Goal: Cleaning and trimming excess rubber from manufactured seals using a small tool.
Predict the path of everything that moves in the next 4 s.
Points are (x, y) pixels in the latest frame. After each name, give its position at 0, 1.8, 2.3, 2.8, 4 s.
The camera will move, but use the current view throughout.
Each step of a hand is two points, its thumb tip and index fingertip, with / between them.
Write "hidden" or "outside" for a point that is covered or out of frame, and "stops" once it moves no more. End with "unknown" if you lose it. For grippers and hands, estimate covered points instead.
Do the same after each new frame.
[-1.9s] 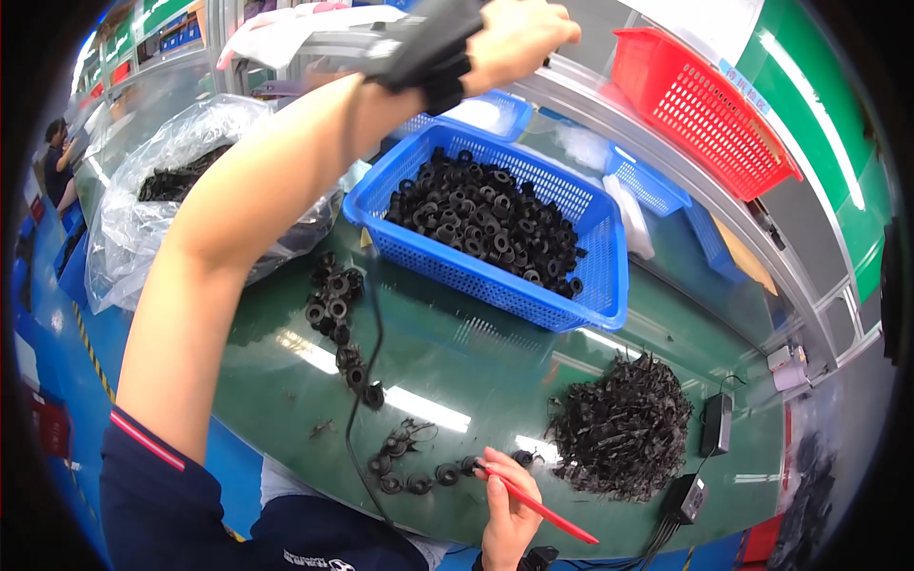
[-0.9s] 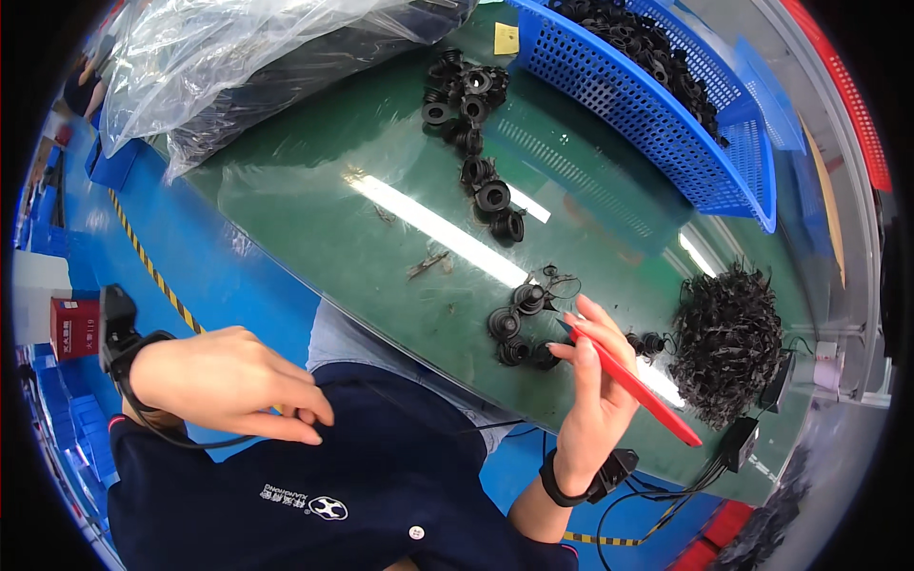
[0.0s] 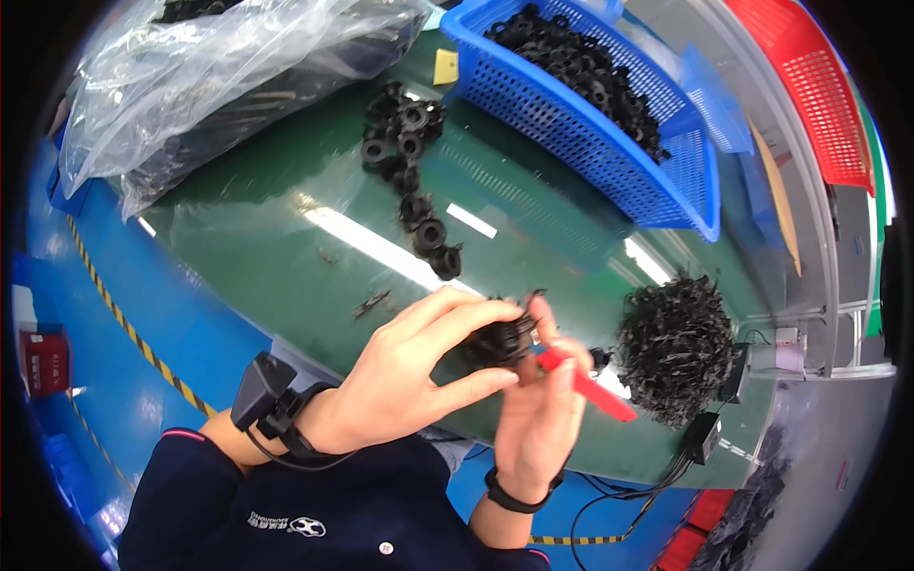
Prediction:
red trimming tool: (588, 387) (583, 386) (604, 366) (547, 420) (558, 397)
strip of untrimmed black rubber seals: (500, 343) (485, 361) (499, 363) (490, 354) hidden
black rubber seal: hidden hidden (458, 365) (461, 366) (481, 369)
left hand: (497, 367)/(506, 310) (445, 361)/(438, 309) (459, 384)/(446, 356) (455, 391)/(441, 357) (463, 398)/(462, 364)
right hand: (569, 363)/(550, 338) (536, 348)/(525, 330) (576, 349)/(563, 336) (484, 406)/(486, 375) (504, 346)/(525, 320)

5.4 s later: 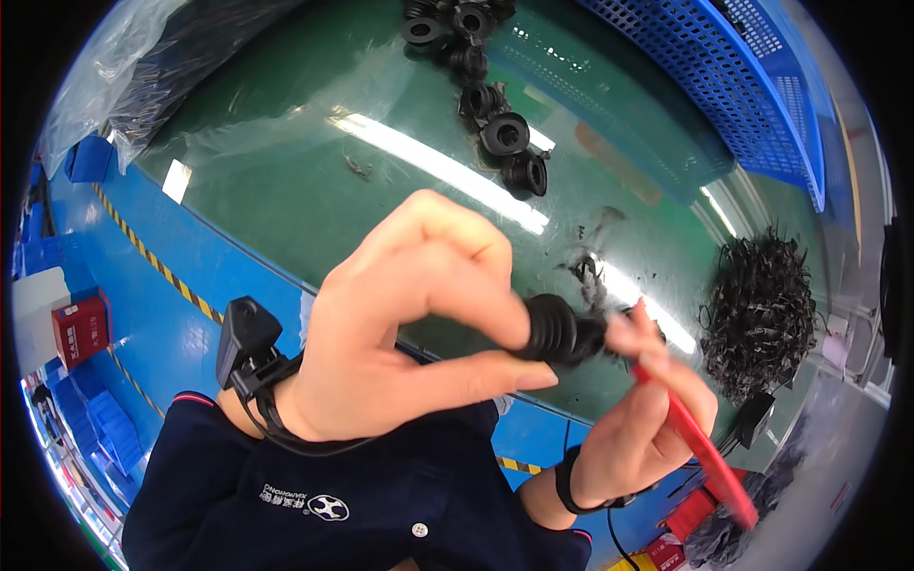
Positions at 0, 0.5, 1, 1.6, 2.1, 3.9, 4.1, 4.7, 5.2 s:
red trimming tool: (695, 440) (705, 431) (693, 431) (660, 461) (683, 374) (566, 507) (683, 421) (700, 403) (675, 435)
strip of untrimmed black rubber seals: (591, 288) (579, 355) (589, 311) (595, 309) hidden (572, 299) (588, 294) (585, 334) (582, 295)
black rubber seal: (557, 331) (514, 280) (453, 325) (462, 340) (453, 326) hidden (443, 320) hidden hidden
black rubber seal: hidden hidden hidden (551, 345) (560, 341) (555, 345) (572, 340) (489, 336) (484, 340)
left hand: (531, 397)/(508, 340) (452, 192)/(485, 284) (524, 347)/(529, 287) (545, 377)/(533, 331) (540, 375)/(547, 343) (533, 375)/(524, 352) (546, 371)/(514, 328) (460, 260)/(470, 308) (547, 363)/(546, 322)
right hand: (648, 375)/(648, 346) (661, 395)/(651, 368) (668, 382)/(659, 336) (569, 400)/(585, 363) (617, 356)/(609, 336) (585, 366)/(599, 353) (650, 389)/(634, 354) (678, 368)/(665, 340) (648, 388)/(642, 346)

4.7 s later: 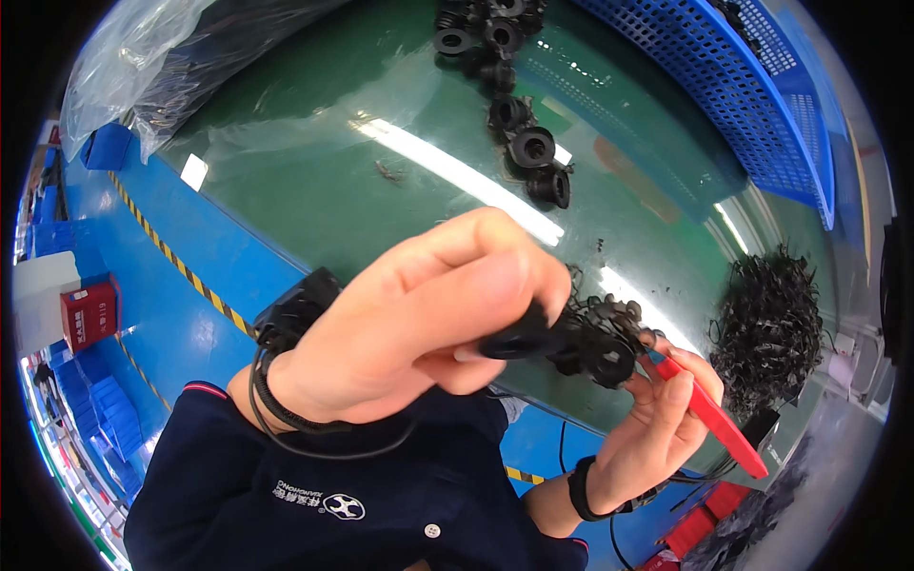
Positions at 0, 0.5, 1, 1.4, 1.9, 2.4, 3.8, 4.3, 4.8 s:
red trimming tool: (707, 411) (684, 438) (658, 466) (715, 382) (666, 373) (683, 392) (690, 400) (681, 388) (697, 401)
strip of untrimmed black rubber seals: (600, 343) (602, 305) (593, 299) (618, 297) hidden hidden (636, 302) (622, 305) (608, 308)
black rubber seal: (520, 337) (505, 344) (479, 345) (455, 312) (477, 328) (495, 346) (479, 306) (475, 310) (480, 321)
black rubber seal: hidden (575, 327) (559, 346) (591, 347) (584, 356) (587, 339) (585, 336) (587, 334) (577, 368)
left hand: (500, 265)/(500, 311) (564, 369)/(565, 329) (553, 371)/(553, 330) (547, 399)/(541, 352) (563, 386)/(574, 344) (556, 364)/(562, 325) (540, 299)/(547, 319) (546, 326)/(543, 310) (530, 355)/(550, 341)
right hand: (687, 377)/(675, 351) (659, 394)/(654, 354) (577, 408)/(593, 374) (657, 335)/(655, 318) (622, 336)/(627, 295) (639, 334)/(654, 302) (651, 331)/(651, 312) (676, 396)/(643, 341) (659, 346)/(660, 318)

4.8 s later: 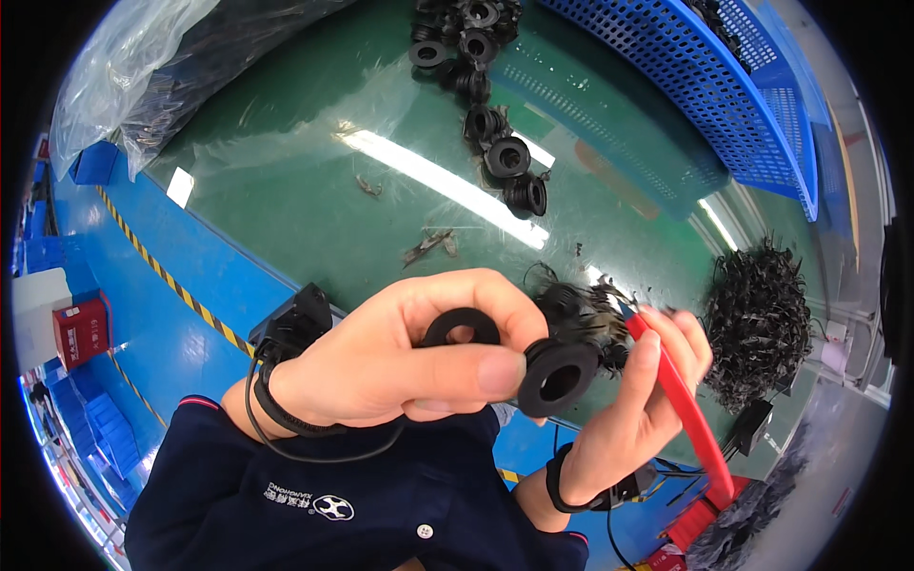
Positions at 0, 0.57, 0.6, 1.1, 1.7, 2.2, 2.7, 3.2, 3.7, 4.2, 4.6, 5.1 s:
red trimming tool: (683, 404) (689, 411) (690, 416) (668, 461) (677, 466) (664, 471) (695, 446) (748, 384) (758, 382) (751, 376) (659, 499) (701, 422)
strip of untrimmed black rubber seals: (588, 317) (593, 362) (593, 362) (593, 362) (593, 362) (593, 362) (593, 362) (605, 382) (607, 412) (592, 371) (593, 350) (599, 367)
black rubber seal: (461, 335) (470, 351) (470, 351) (473, 365) (476, 381) (480, 380) (475, 376) (474, 344) (503, 378) (479, 361) (469, 372) (473, 408)
black rubber seal: (557, 378) (544, 395) (548, 396) (562, 399) (562, 415) (562, 418) (551, 415) hidden hidden hidden hidden hidden
black rubber seal: hidden hidden hidden hidden hidden hidden hidden hidden hidden hidden (559, 376) (569, 444)
left hand: (510, 367)/(530, 352) (502, 394)/(513, 363) (506, 394)/(517, 362) (528, 410)/(547, 360) (529, 419)/(547, 388) (529, 415)/(552, 391) (527, 398)/(536, 390) (536, 369)/(559, 332) (556, 418)/(586, 376) (543, 414)/(548, 378) (537, 407)/(538, 370) (537, 438)/(546, 409)
right hand: (642, 351)/(643, 323) (644, 339)/(646, 324) (643, 348)/(644, 334) (646, 481)/(629, 421) (667, 480)/(648, 422) (612, 462)/(625, 434) (689, 447)/(670, 390) (760, 396)/(773, 363) (772, 390)/(787, 366) (736, 329)/(721, 301) (557, 463)/(570, 421) (645, 338)/(651, 319)

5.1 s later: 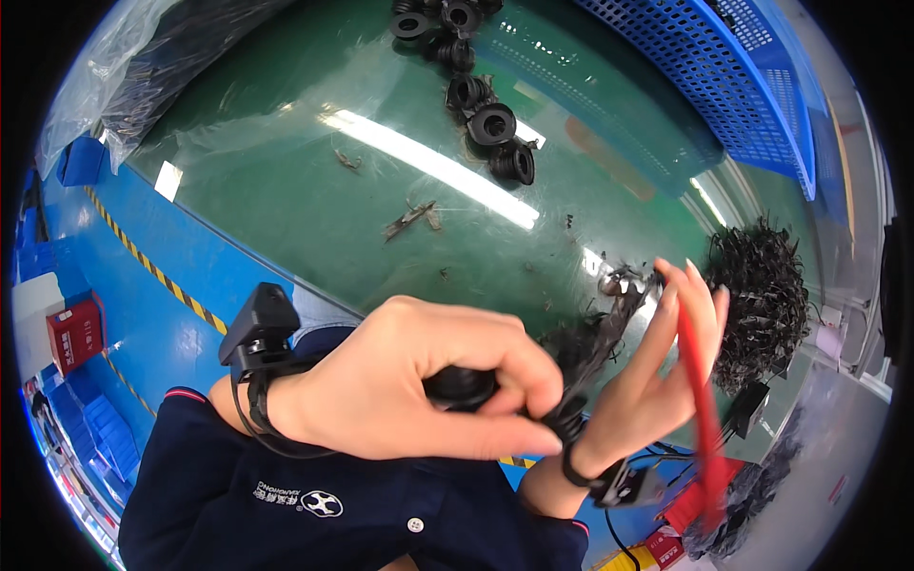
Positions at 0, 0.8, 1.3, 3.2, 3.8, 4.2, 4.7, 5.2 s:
red trimming tool: (701, 400) (695, 369) (683, 383) (683, 466) (689, 387) (675, 383) (680, 388) (722, 384)
strip of untrimmed black rubber seals: (593, 340) (587, 348) (583, 354) (597, 442) (618, 374) (578, 382) (585, 388) (630, 374)
black rubber seal: (460, 385) hidden hidden (471, 357) (471, 344) hidden hidden hidden
black rubber seal: (563, 423) (592, 351) (560, 311) (557, 424) (562, 404) (652, 109) outside hidden
left hand: (528, 417)/(538, 385) (523, 385)/(522, 313) (509, 345)/(521, 316) (543, 379)/(536, 410) (561, 330)/(547, 401) (687, 52)/(693, 89) outside unknown
right hand: (640, 310)/(646, 291) (652, 302)/(663, 262) (625, 308)/(642, 273) (626, 463)/(625, 416) (681, 367)/(654, 328) (637, 352)/(625, 329) (637, 356)/(626, 336) (705, 348)/(691, 318)

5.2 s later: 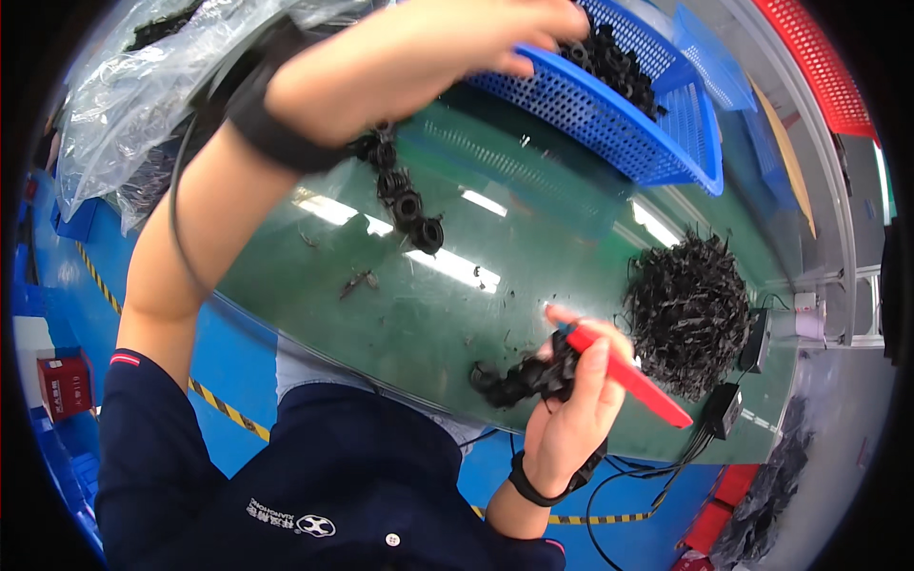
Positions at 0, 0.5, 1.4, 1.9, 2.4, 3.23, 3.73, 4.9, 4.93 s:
red trimming tool: (626, 374) (609, 356) (568, 393) (552, 430) (571, 382) (562, 369) (560, 452) (563, 417) (565, 421)
strip of untrimmed black rubber seals: (528, 377) (540, 353) (456, 331) (450, 301) (494, 324) (458, 327) stops
black rubber seal: hidden (526, 357) (473, 366) (467, 360) (461, 352) (468, 357) (459, 350) stops
left hand: (570, 20)/(575, 22) (487, 385)/(500, 339) (466, 392)/(456, 361) (453, 384)/(447, 354) (449, 388)/(439, 355) (447, 388)/(444, 356) (448, 383)/(436, 347) (449, 396)/(422, 361) (447, 396)/(420, 362)
right hand: (598, 346)/(581, 325) (610, 339)/(581, 304) (537, 382)/(519, 351) (488, 410)/(492, 373) (525, 360)/(517, 346) (510, 326)/(515, 301) (478, 446)/(493, 399) (541, 416)/(524, 383) (545, 420)/(524, 387)

